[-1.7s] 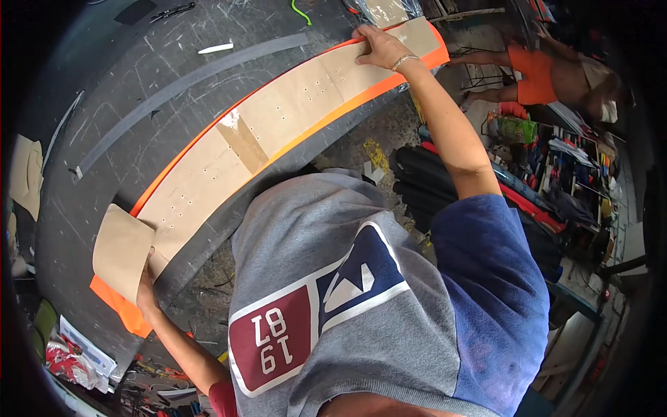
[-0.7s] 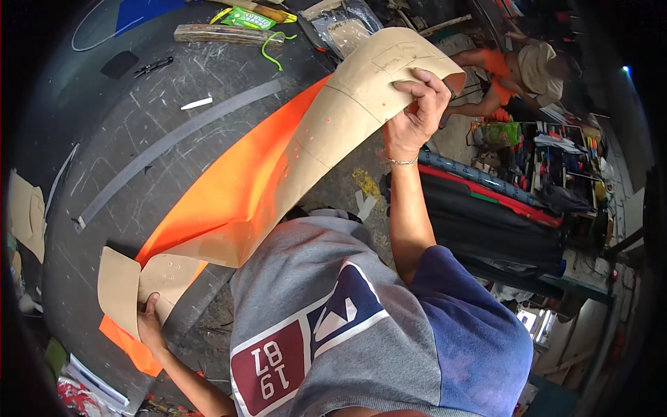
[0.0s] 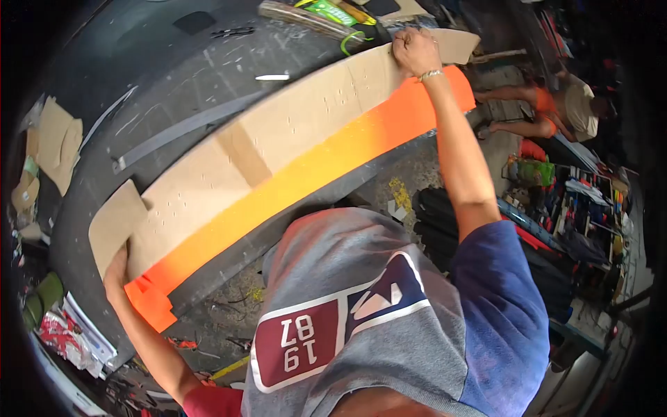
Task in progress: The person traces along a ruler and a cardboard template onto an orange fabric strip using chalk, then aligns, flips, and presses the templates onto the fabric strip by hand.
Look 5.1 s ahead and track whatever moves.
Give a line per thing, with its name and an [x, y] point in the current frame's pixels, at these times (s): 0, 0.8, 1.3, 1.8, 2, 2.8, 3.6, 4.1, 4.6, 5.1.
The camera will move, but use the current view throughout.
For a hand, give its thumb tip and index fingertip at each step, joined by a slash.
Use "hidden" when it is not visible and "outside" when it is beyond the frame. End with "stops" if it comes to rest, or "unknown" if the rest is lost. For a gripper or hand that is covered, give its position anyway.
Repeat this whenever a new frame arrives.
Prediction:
long cardboard template: [245, 154] [210, 118] stops
orange fabric strip: [287, 188] [287, 188] [287, 188] [249, 192] [248, 191] [309, 156] outside outside [272, 1] [237, 6]
left hand: [122, 236]/[117, 226] [132, 192]/[115, 179] [183, 214]/[171, 201] [205, 213]/[188, 201] [204, 212]/[191, 205] [232, 243]/[223, 211] outside [140, 22]/[137, 24] [96, 61]/[87, 54] [177, 131]/[155, 122]
right hand: [394, 41]/[392, 39] [348, 76]/[352, 53] [308, 138]/[306, 127] [280, 154]/[273, 141] [280, 153]/[270, 142] [375, 113]/[373, 107] [526, 11]/[528, 14] outside outside [359, 43]/[354, 37]

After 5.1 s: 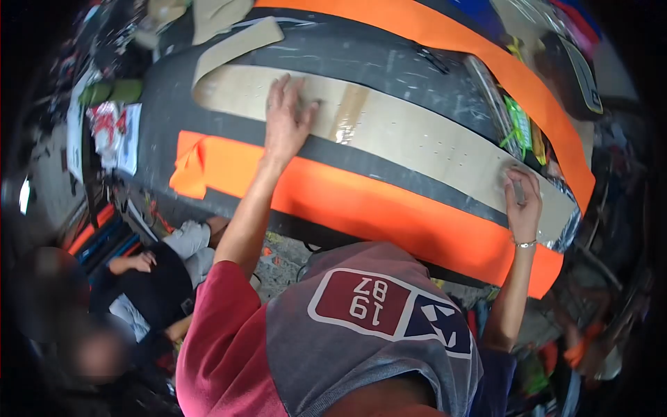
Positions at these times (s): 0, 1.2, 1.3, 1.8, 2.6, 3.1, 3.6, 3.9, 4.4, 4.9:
long cardboard template: [350, 115] [440, 169] [436, 171] [425, 177] [400, 196] [401, 208] [412, 207] [409, 208] [404, 208] [377, 207]
orange fabric strip: [360, 206] [281, 215] [283, 214] [164, 238] stops
left hand: [311, 103]/[300, 79] [213, 149]/[193, 136] [213, 150]/[195, 134] [217, 161]/[204, 139] [204, 163]/[197, 149] [174, 156]/[194, 148] [177, 160]/[188, 146] [177, 160]/[188, 145] [180, 157]/[179, 151] [176, 149]/[170, 142]
right hand: [510, 181]/[512, 171] [555, 242]/[560, 238] [540, 237]/[548, 225] [330, 181]/[318, 154] [240, 200]/[234, 191] [244, 226]/[237, 207] [225, 199]/[215, 181] [223, 193]/[212, 178] [230, 188]/[224, 157] [226, 169]/[230, 150]

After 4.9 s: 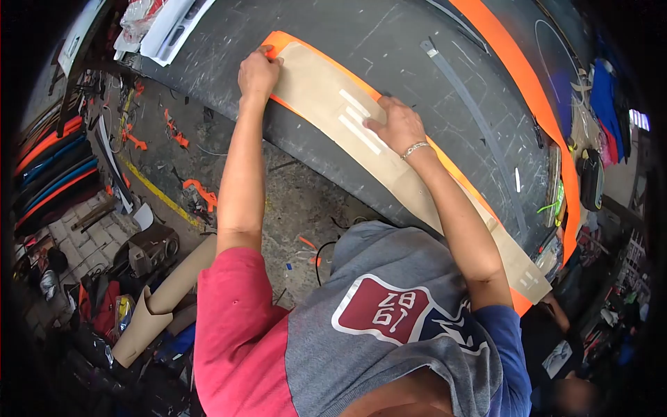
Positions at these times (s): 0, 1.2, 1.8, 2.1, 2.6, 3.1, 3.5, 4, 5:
long cardboard template: [487, 223] [496, 225] [496, 221] [497, 220] [493, 215] [492, 213] [490, 210] [477, 231] [465, 233]
orange fabric strip: [448, 165] [448, 165] [448, 165] [448, 165] [448, 165] [448, 165] [448, 165] [448, 165] [478, 179]
left hand: [279, 60]/[269, 48] [271, 49]/[263, 46] [265, 45]/[259, 45] [263, 44]/[259, 44] [277, 51]/[265, 51] [272, 51]/[264, 51] [267, 49]/[262, 47] [261, 49]/[256, 47] [242, 53]/[240, 54]
right hand: [370, 124]/[379, 107] [374, 113]/[378, 99] [374, 112]/[376, 97] [371, 110]/[370, 88] [367, 102]/[367, 85] [361, 100]/[367, 88] [394, 134]/[404, 114] [467, 204]/[476, 193] [464, 207]/[471, 194]

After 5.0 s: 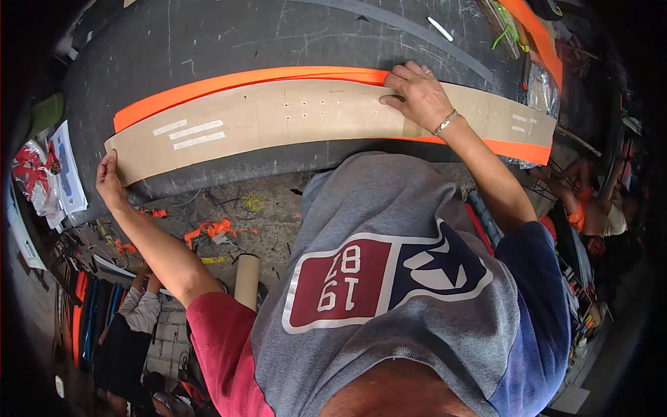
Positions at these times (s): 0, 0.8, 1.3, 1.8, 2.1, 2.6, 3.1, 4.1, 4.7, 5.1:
long cardboard template: [413, 125] [413, 120] [412, 113] [413, 109] [413, 116] [413, 116] [407, 117] [412, 112] stops
orange fabric strip: [354, 74] [345, 70] [274, 85] [306, 79] [343, 73] [352, 71] [343, 73] [387, 70] [301, 63] [301, 63]
long metal ruler: [401, 23] [401, 23] [401, 23] [401, 23] [401, 23] [401, 23] [401, 23] [401, 23] [401, 23] outside
left hand: [111, 154]/[112, 153] [116, 150]/[113, 154] [115, 156]/[112, 159] [115, 158]/[112, 159] [117, 153]/[112, 155] [117, 154]/[113, 153] [162, 137]/[124, 146] [208, 127]/[156, 130] [210, 128]/[157, 137] [206, 133]/[152, 141]
right hand: [389, 100]/[388, 82] [382, 88]/[377, 72] [380, 81]/[381, 72] [384, 79]/[384, 72] [382, 82]/[385, 75] [384, 81]/[388, 76] [382, 81]/[386, 75] [456, 98]/[457, 83] [467, 57]/[469, 46] [462, 46]/[464, 44]

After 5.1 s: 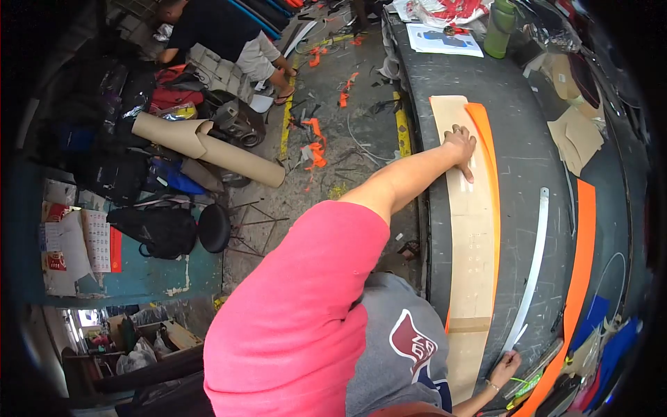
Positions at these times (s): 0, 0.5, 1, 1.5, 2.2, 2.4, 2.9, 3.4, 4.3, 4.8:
long metal ruler: [535, 271] [534, 270] [495, 246] [488, 222] [490, 201] [485, 197] [479, 189] [482, 212] stops
left hand: [468, 181]/[468, 138] [469, 181]/[469, 139] [468, 181]/[465, 138] [468, 181]/[462, 136] [468, 182]/[475, 135] [469, 182]/[478, 137] [466, 182]/[475, 135] [464, 181]/[485, 141] stops
right hand: [508, 354]/[510, 355] [506, 346]/[509, 356] [487, 334]/[490, 339] [485, 307]/[493, 309] [492, 273]/[502, 270] [492, 267]/[502, 265] [493, 273]/[504, 269] unknown

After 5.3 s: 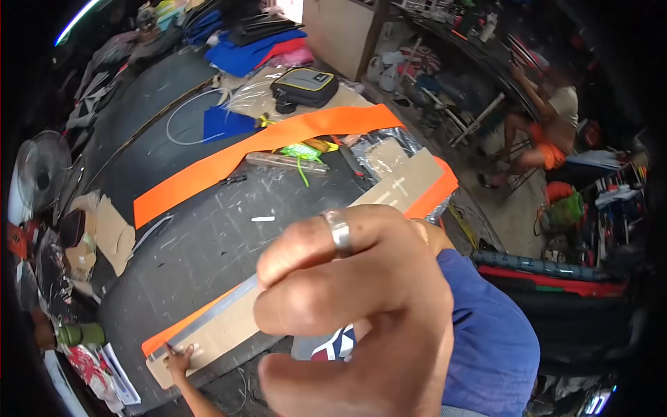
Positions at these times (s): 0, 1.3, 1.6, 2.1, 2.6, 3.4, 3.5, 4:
long cardboard template: [250, 311] [250, 311] [250, 311] [250, 311] [273, 289] [277, 292] [278, 291] [285, 282]
orange fabric strip: [224, 296] [224, 296] [224, 296] [267, 266] [305, 293] [298, 301] [298, 300] [311, 291]
right hand: [263, 391]/[277, 399] [276, 295]/[259, 271] [275, 287]/[261, 262] [288, 262]/[291, 252] [288, 251]/[292, 246] [300, 259]/[303, 247] [300, 260]/[303, 249] [308, 257]/[304, 246]

